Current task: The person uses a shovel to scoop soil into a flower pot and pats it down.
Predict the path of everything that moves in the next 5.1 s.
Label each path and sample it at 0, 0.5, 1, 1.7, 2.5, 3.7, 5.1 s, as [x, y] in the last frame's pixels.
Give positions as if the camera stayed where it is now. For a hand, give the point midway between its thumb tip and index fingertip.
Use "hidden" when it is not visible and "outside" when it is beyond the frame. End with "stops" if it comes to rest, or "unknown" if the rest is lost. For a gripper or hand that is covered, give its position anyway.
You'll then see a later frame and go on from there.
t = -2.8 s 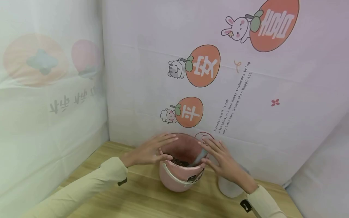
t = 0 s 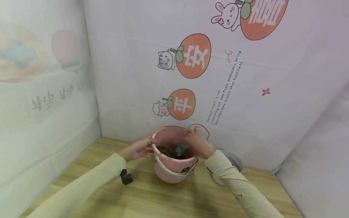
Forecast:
small blue shovel: [183, 148] [181, 150] [179, 152] [177, 152] [179, 148] [188, 140] [215, 136]
right hand: [193, 142] [189, 148] [186, 151] [184, 153] [188, 147] [199, 140] [226, 138]

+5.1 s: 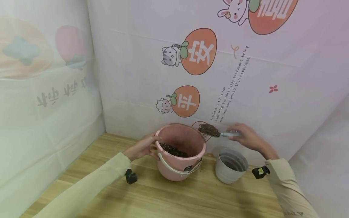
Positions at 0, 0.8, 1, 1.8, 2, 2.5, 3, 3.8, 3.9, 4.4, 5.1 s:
small blue shovel: [220, 134] [238, 141] [241, 144] [247, 157] [247, 158] [242, 155] [230, 156] [229, 147] [229, 144] [225, 130] [197, 131]
white ribbed flower pot: [231, 166] [231, 166] [231, 166] [231, 166] [231, 166] [231, 166] [225, 164] [219, 164] stops
right hand: [231, 137] [249, 144] [253, 147] [258, 157] [258, 157] [256, 153] [242, 157] [242, 148] [243, 145] [242, 132] [213, 132]

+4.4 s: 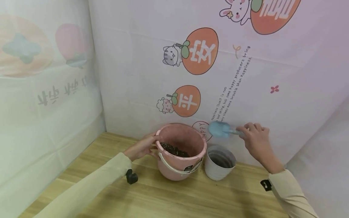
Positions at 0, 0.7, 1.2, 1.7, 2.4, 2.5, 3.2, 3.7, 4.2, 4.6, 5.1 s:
small blue shovel: [226, 130] [198, 130] [193, 137] [189, 145] [183, 150] [183, 151] [179, 149] [180, 152] [182, 149] [180, 150] [182, 146]
right hand: [243, 132] [213, 132] [208, 134] [197, 138] [193, 144] [192, 145] [190, 146] [189, 151] [192, 150] [188, 151] [192, 145]

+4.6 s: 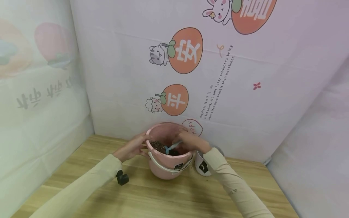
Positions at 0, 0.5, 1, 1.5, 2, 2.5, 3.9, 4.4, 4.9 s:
small blue shovel: [170, 148] [172, 144] [172, 139] [177, 134] [183, 131] [194, 129] [221, 139] [224, 145] [226, 146]
right hand: [178, 148] [182, 142] [184, 139] [188, 134] [195, 131] [206, 130] [232, 140] [234, 145] [238, 145]

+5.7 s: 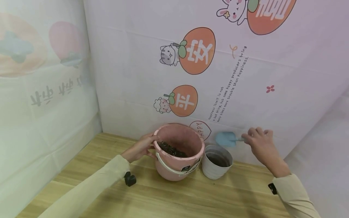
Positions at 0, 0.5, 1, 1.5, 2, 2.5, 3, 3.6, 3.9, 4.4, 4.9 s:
small blue shovel: [232, 140] [221, 129] [207, 129] [197, 134] [187, 132] [177, 141] [175, 144] [175, 147] [175, 148] stops
right hand: [248, 140] [237, 130] [223, 128] [212, 131] [198, 129] [187, 136] [184, 135] [182, 143] [183, 147] stops

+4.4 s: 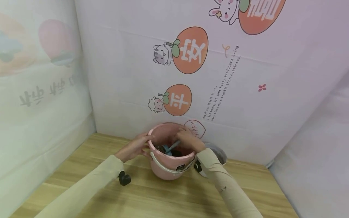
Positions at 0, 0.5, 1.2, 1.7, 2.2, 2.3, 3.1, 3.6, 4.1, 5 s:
small blue shovel: [170, 148] [169, 149] [170, 147] [170, 145] [171, 143] [172, 142] [176, 138] [181, 137] [186, 134] [203, 133]
right hand: [177, 147] [177, 147] [179, 147] [180, 145] [180, 143] [181, 143] [186, 140] [191, 139] [196, 136] [212, 134]

